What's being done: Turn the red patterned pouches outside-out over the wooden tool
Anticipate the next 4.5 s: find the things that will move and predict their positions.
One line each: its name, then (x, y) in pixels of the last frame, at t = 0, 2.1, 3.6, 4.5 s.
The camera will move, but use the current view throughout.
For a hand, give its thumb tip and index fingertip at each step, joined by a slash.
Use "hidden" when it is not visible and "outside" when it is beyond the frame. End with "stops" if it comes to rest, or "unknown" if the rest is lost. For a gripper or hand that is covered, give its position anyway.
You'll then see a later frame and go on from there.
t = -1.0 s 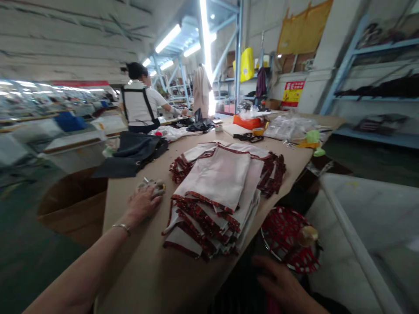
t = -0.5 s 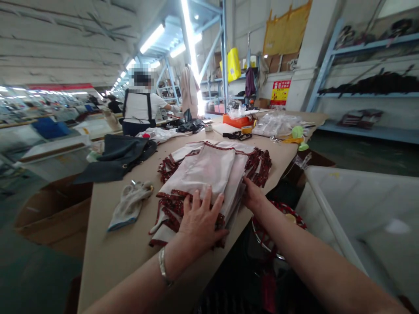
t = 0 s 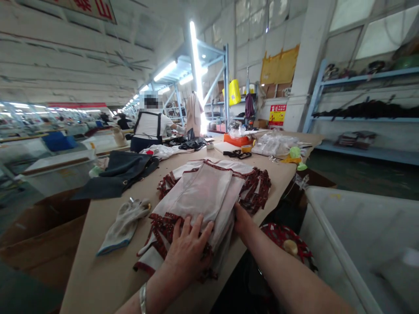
stack of inside-out pouches: (195, 214) (198, 229) (215, 217) (213, 223)
red patterned pouch: (203, 194) (207, 202) (210, 191) (206, 190)
left hand: (206, 250)/(212, 223) (172, 199)/(168, 190) (191, 205)/(184, 193) (227, 228)/(225, 220)
right hand: (227, 200)/(223, 200) (235, 241)/(236, 226) (242, 230)/(246, 215) (271, 261)/(276, 272)

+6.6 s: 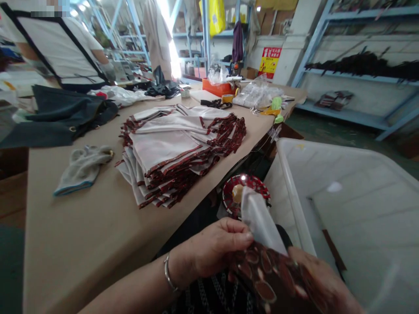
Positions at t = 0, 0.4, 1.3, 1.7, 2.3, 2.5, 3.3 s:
red patterned pouch: (272, 257) (240, 192) (239, 197) (249, 185) (254, 188) (245, 194) (242, 191)
red patterned pouch: hidden hidden hidden hidden (200, 125) (196, 128) (188, 124)
left hand: (255, 239)/(246, 254) (230, 180)/(230, 186) (228, 197)/(230, 197) (223, 195)/(220, 197) (200, 119)/(199, 124) (212, 134)/(204, 133) (214, 153)/(213, 160)

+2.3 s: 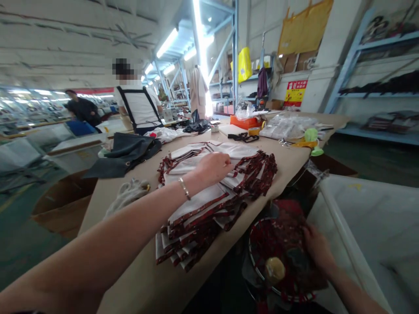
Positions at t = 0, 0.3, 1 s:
red patterned pouch: (295, 244) (281, 250) (293, 307)
red patterned pouch: (229, 170) (225, 171) (219, 186)
left hand: (230, 165)/(228, 168) (241, 179)/(232, 176) (248, 225)/(246, 233)
right hand: (303, 228)/(300, 229) (290, 230)/(291, 224) (232, 193)/(229, 193)

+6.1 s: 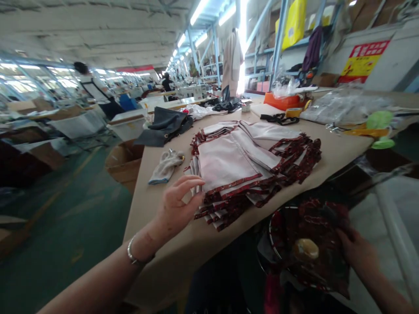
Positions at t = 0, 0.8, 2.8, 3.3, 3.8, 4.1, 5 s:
red patterned pouch: (324, 244) (364, 253) (364, 253) (364, 253) (364, 253) hidden hidden
red patterned pouch: (226, 164) (212, 158) (296, 261) (290, 242) (398, 208) (317, 242) (335, 268)
red patterned pouch: (257, 150) (257, 150) (257, 150) (257, 150) (257, 150) (268, 152) (264, 156)
left hand: (202, 192)/(207, 185) (202, 179)/(210, 180) (297, 275)/(286, 239) (274, 246)/(273, 253) (321, 144)/(312, 149) (294, 163)/(289, 161) (287, 141)/(288, 145)
right hand: (336, 227)/(338, 228) (224, 170)/(221, 167) (292, 241)/(285, 247) (300, 270)/(303, 239) (373, 195)/(364, 195) (326, 234)/(328, 228) (292, 156)/(291, 147)

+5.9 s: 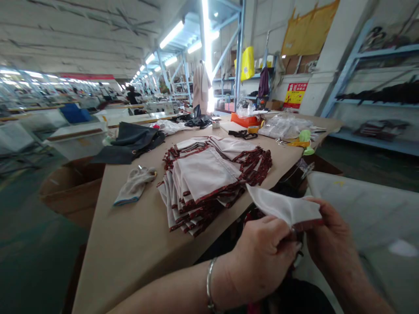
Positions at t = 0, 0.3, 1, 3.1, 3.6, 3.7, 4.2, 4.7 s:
red patterned pouch: (288, 209) (313, 240) (294, 263) (263, 220) (292, 216) (281, 225) (260, 238) hidden
red patterned pouch: (206, 173) (206, 173) (206, 173) (206, 173) (206, 173) (206, 173) (202, 172) (217, 186)
left hand: (288, 242)/(282, 248) (277, 232)/(281, 235) (285, 269)/(283, 279) (257, 233)/(250, 226) (199, 204)/(202, 199) (199, 202)/(202, 197) (196, 191)/(201, 193) (195, 207)/(200, 205)

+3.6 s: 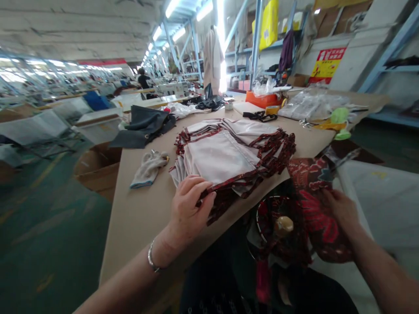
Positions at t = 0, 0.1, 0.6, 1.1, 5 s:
red patterned pouch: (318, 209) (300, 217) (287, 239) hidden hidden
red patterned pouch: (219, 160) (219, 160) (217, 157) (237, 175) (356, 214)
left hand: (212, 193)/(215, 188) (212, 191)/(214, 186) (208, 179)/(214, 181) (207, 196)/(213, 194) (217, 187)/(219, 184)
right hand: (323, 190)/(321, 196) (311, 203)/(311, 207) (226, 178)/(222, 168) (269, 203)/(259, 194) (318, 190)/(318, 189)

